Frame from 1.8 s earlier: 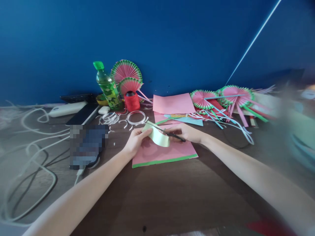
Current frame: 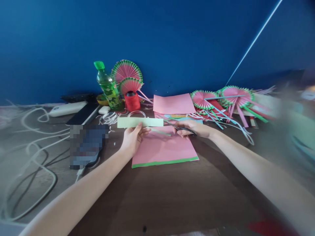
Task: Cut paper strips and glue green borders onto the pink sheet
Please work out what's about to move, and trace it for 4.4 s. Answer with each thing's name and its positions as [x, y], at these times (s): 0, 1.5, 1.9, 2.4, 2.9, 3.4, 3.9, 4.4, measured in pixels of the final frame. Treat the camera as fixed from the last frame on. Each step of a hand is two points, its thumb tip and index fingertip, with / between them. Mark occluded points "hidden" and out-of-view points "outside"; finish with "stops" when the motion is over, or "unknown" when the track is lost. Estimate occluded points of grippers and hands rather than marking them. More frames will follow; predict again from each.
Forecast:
black-handled scissors: [176, 127] [174, 132] [174, 131] [175, 132] [177, 130] [165, 131] stops
left hand: [142, 122]/[142, 126] [145, 124]/[145, 128] [145, 123]/[145, 128] [145, 124]/[147, 129] [142, 124]/[141, 124] [144, 123]/[143, 123] [148, 121]/[145, 121] [150, 123]/[150, 121]
right hand: [176, 133]/[175, 133] [178, 140]/[175, 138] [178, 140]/[174, 138] [179, 141]/[174, 139] [179, 137]/[178, 136] [162, 140]/[164, 137] [158, 136]/[159, 136] [158, 137]/[159, 137]

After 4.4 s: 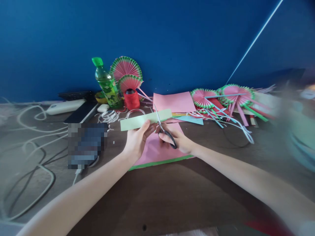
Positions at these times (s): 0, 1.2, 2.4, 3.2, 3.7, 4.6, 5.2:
black-handled scissors: [163, 129] [163, 129] [179, 117] [187, 117] stops
wide light green paper piece: [146, 119] [147, 120] hidden [123, 118] stops
pink sheet with green border: [159, 150] [159, 150] [159, 150] [159, 150] [166, 145] stops
long thin light green strip: [163, 132] [163, 132] [163, 132] [155, 131] [161, 137] [165, 140] [166, 139]
short thin light green strip: hidden hidden [150, 146] [151, 147] [148, 140] [144, 140] [142, 140]
left hand: [150, 121]/[149, 119] [150, 122]/[151, 120] [127, 113]/[132, 115] [150, 142]/[147, 139] [143, 137]/[142, 141] [137, 137]/[136, 141] [138, 137]/[137, 141]
right hand: [158, 136]/[159, 135] [157, 136]/[160, 136] [181, 124]/[178, 116] [165, 131]/[167, 131] [175, 143]/[180, 136] [182, 144]/[185, 139] [182, 143]/[185, 139]

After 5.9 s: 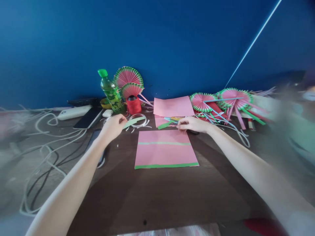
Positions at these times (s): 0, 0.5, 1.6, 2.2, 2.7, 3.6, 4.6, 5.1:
white tape roll: [138, 121] [139, 120] [139, 109] [135, 109] [139, 110] [139, 105] [150, 113] [149, 112]
left hand: [126, 122]/[127, 123] [139, 124]/[141, 126] [142, 114]/[140, 113] [137, 112]/[134, 111] [140, 116]/[140, 109] [140, 111]/[140, 106] [155, 119]/[153, 108] [155, 118]/[150, 108]
right hand: [177, 129]/[179, 131] [175, 122]/[177, 126] [146, 112]/[146, 114] [138, 120]/[139, 118] [145, 108]/[144, 109] [161, 111]/[153, 104] [158, 115]/[155, 112] [156, 118]/[156, 119]

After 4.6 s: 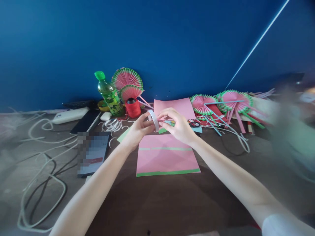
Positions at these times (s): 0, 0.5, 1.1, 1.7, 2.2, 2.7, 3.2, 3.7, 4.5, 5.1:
white tape roll: [153, 121] [151, 119] [152, 122] [152, 121] [153, 122] [156, 126] [152, 125] [153, 124] [148, 123] [155, 127]
left hand: [158, 126]/[155, 114] [158, 125]/[151, 113] [158, 123]/[154, 118] [158, 124]/[156, 121] [158, 127]/[157, 121] [159, 126]/[158, 122] [157, 125]/[155, 120] [158, 126]/[157, 119] [152, 123]/[151, 119] [157, 128]/[158, 124]
right hand: [161, 122]/[158, 120] [158, 125]/[158, 126] [158, 125]/[157, 124] [158, 125]/[159, 123] [160, 125]/[161, 127] [160, 125]/[160, 128] [158, 128]/[159, 130] [158, 126]/[157, 124] [157, 130]/[156, 133] [158, 126]/[158, 128]

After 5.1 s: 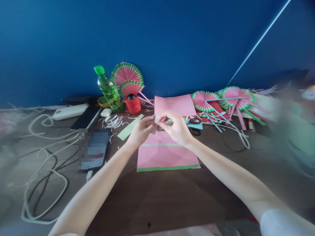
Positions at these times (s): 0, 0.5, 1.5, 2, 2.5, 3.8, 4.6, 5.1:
white tape roll: [156, 123] [146, 119] [146, 117] [142, 116] [158, 123] [134, 120] [127, 128] [127, 128]
strip of white tape: hidden hidden hidden [152, 120] [166, 112] [177, 111] [162, 128] [159, 135]
left hand: [158, 124]/[158, 120] [145, 114]/[147, 114] [147, 119]/[147, 111] [146, 117]/[145, 113] [154, 124]/[160, 122] [134, 124]/[138, 119] [150, 135]/[148, 139] [148, 144]/[149, 140]
right hand: [158, 122]/[159, 124] [155, 130]/[155, 132] [156, 126]/[159, 125] [160, 120]/[164, 119] [179, 102]/[181, 103] [195, 89]/[198, 93] [178, 122]/[184, 125] [166, 142]/[171, 141]

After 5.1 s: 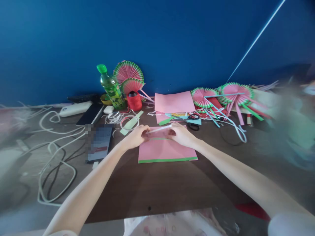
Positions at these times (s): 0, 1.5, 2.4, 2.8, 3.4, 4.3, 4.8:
strip of white tape: [158, 130] [159, 129] [155, 140] stops
left hand: [149, 138]/[150, 135] [150, 133]/[152, 135] [144, 141]/[145, 141] stops
right hand: [165, 136]/[170, 136] [165, 125]/[170, 130] [164, 139]/[170, 141] stops

